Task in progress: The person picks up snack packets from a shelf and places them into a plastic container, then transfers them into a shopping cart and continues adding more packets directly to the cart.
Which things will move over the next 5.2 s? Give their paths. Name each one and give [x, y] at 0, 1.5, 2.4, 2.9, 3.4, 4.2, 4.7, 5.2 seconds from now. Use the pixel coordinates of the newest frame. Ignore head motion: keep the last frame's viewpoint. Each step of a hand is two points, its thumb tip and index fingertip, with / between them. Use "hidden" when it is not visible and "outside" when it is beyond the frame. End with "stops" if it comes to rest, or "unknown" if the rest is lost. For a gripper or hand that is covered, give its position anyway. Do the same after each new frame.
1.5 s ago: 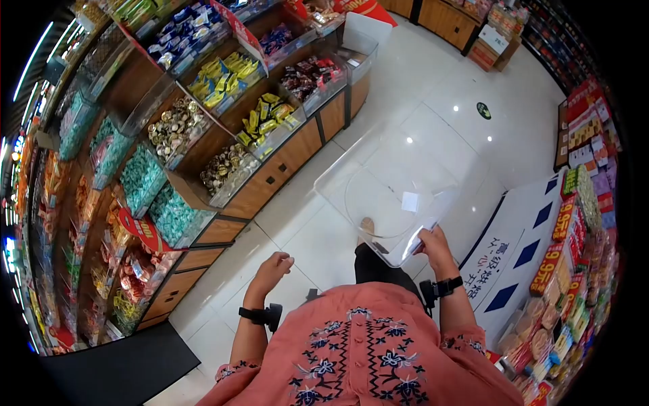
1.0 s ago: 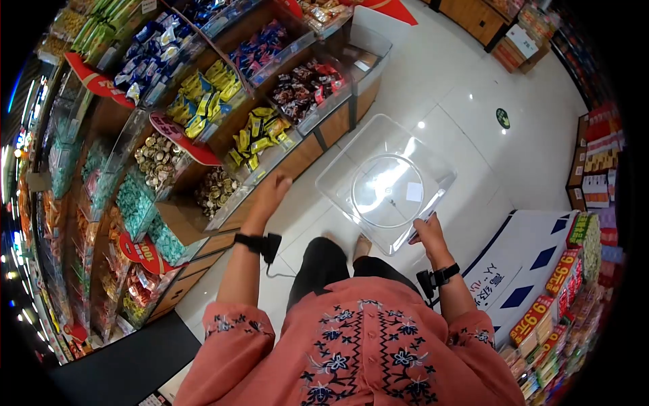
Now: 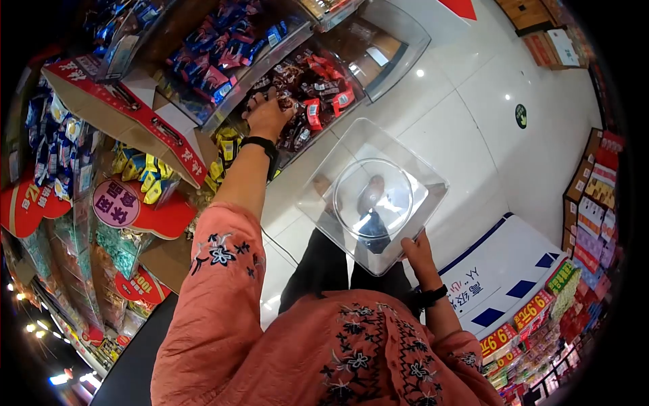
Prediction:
bunch of red snack packets: [313, 114] [313, 114] [305, 108] [305, 107] [340, 109] [297, 114] [294, 111] [324, 112]
left hand: [295, 113]/[274, 91] [297, 115]/[276, 103] [298, 110]/[300, 110] [295, 98]/[309, 99] [344, 98]/[341, 106] [300, 109]/[305, 119] [306, 113]/[304, 121] [315, 110]/[324, 116]
right hand: [405, 239]/[406, 226] [396, 226]/[399, 212] [399, 228]/[401, 214] [400, 228]/[404, 213] [402, 228]/[406, 211] [407, 225]/[407, 211] [405, 227]/[405, 215] [403, 230]/[406, 217]

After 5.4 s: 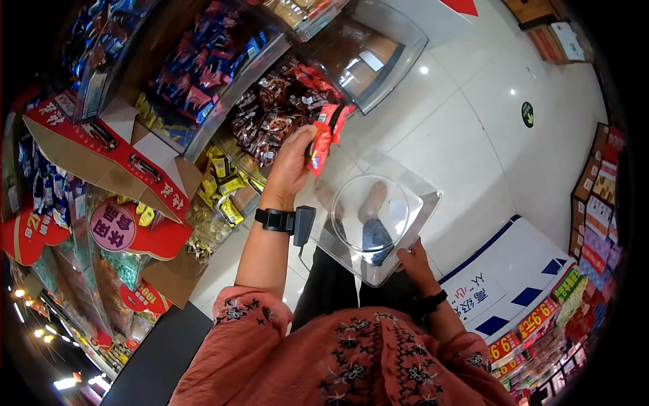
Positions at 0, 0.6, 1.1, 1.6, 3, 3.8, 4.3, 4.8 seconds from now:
bunch of red snack packets: [327, 133] [382, 58] [376, 79] [370, 98] stops
bunch of red snack packets: [312, 78] [312, 78] [312, 78] [306, 72] [375, 78] [354, 81] stops
left hand: [312, 126]/[324, 132] [377, 71]/[372, 68] [389, 77]/[385, 71] [322, 76]/[310, 69] [369, 78]/[366, 66] [326, 120]/[297, 91] [328, 118]/[303, 89] [329, 115]/[318, 91]

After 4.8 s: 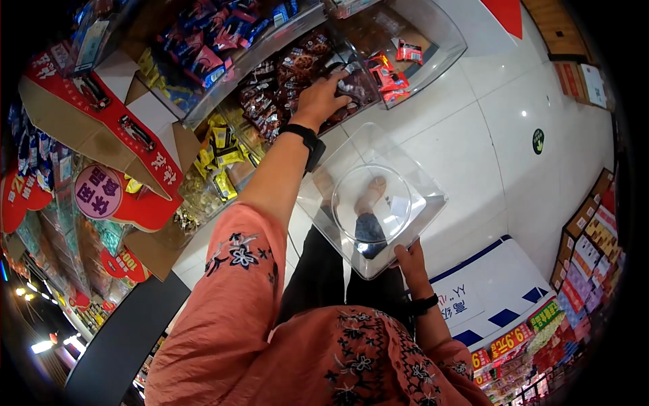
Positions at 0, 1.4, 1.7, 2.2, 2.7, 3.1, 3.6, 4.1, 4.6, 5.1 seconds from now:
clear plastic container: [371, 201] [375, 196] [380, 196] [383, 195] [380, 196] [384, 197] [382, 198] [380, 200] [382, 196] [375, 190]
handful of brown snack packets: [345, 89] [369, 189] [362, 170] [367, 169] [364, 170] [367, 171] [366, 174] [363, 175] [365, 172] [365, 156]
handful of brown snack packets: hidden hidden hidden [346, 74] [343, 70] [345, 69] [341, 75] [337, 72] [318, 85] [367, 184]
left hand: [350, 101]/[342, 74] [363, 190]/[364, 181] [356, 107]/[336, 83] [364, 90]/[324, 68] [362, 87]/[319, 69] [365, 86]/[321, 67] [352, 83]/[325, 70] [347, 79]/[330, 69] [320, 89]/[311, 81] [355, 185]/[361, 167]

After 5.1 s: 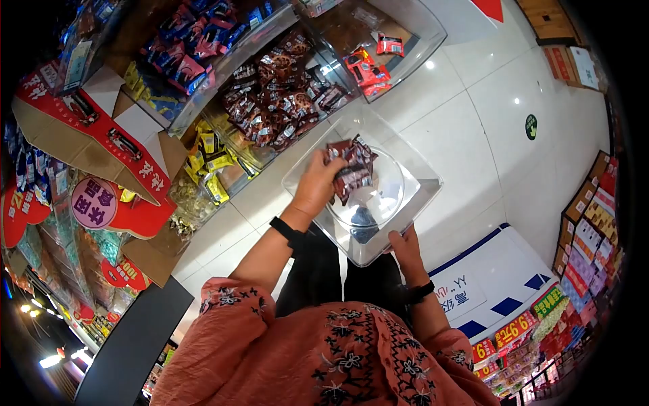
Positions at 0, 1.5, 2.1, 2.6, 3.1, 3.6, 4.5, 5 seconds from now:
handful of brown snack packets: hidden [303, 54] [293, 77] [296, 67] [360, 175] stops
handful of brown snack packets: hidden hidden hidden hidden hidden [249, 98] [263, 120] [268, 131]
left hand: [340, 181]/[345, 163] [307, 57]/[291, 43] [290, 61]/[280, 61] [289, 53]/[283, 51] [346, 173]/[342, 164] [260, 91]/[231, 80] [269, 126]/[267, 105] [263, 123]/[262, 113]

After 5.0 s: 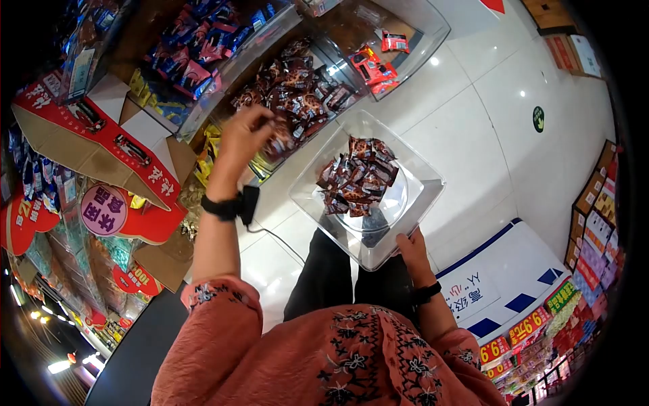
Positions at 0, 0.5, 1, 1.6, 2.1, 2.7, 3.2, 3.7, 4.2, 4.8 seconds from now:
handful of brown snack packets: [277, 133] [368, 186] [372, 184] [373, 183] [373, 183] hidden hidden hidden hidden hidden
handful of brown snack packets: hidden hidden [296, 66] [303, 76] [306, 77] [350, 151] [365, 184] hidden hidden hidden
handful of brown snack packets: hidden hidden hidden hidden hidden hidden hidden [300, 79] [312, 93] [297, 91]
left hand: [272, 125]/[270, 115] [311, 117]/[284, 93] [312, 78]/[277, 57] [308, 93]/[299, 65] [300, 84]/[301, 70] [331, 158]/[334, 149] [306, 102]/[291, 76] [316, 86]/[289, 70] [316, 103]/[310, 83] [300, 87]/[296, 76]

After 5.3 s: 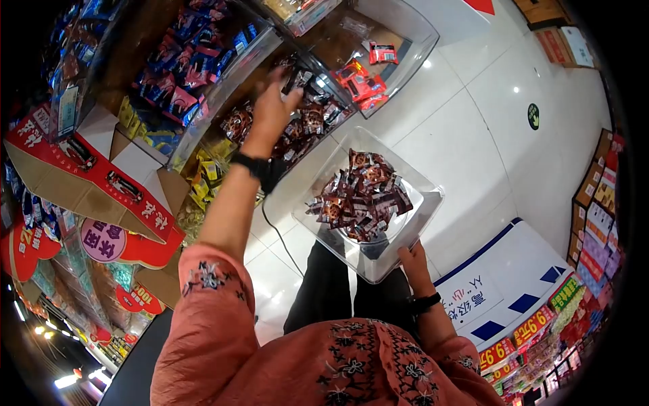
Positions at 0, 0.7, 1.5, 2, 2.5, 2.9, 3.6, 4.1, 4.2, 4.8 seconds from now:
handful of brown snack packets: [296, 80] [310, 83] [320, 99] [329, 112] [296, 109] [358, 200] hidden hidden hidden hidden
handful of brown snack packets: hidden hidden hidden hidden hidden [300, 131] [311, 132] [281, 127] [298, 152] [364, 190]
left hand: [299, 91]/[282, 70] [315, 89]/[299, 67] [330, 111]/[317, 80] [334, 123]/[328, 105] [302, 100]/[293, 94] [310, 148]/[301, 112] [308, 146]/[313, 117] [287, 120]/[279, 108] [303, 146]/[297, 130] [268, 122]/[243, 105]

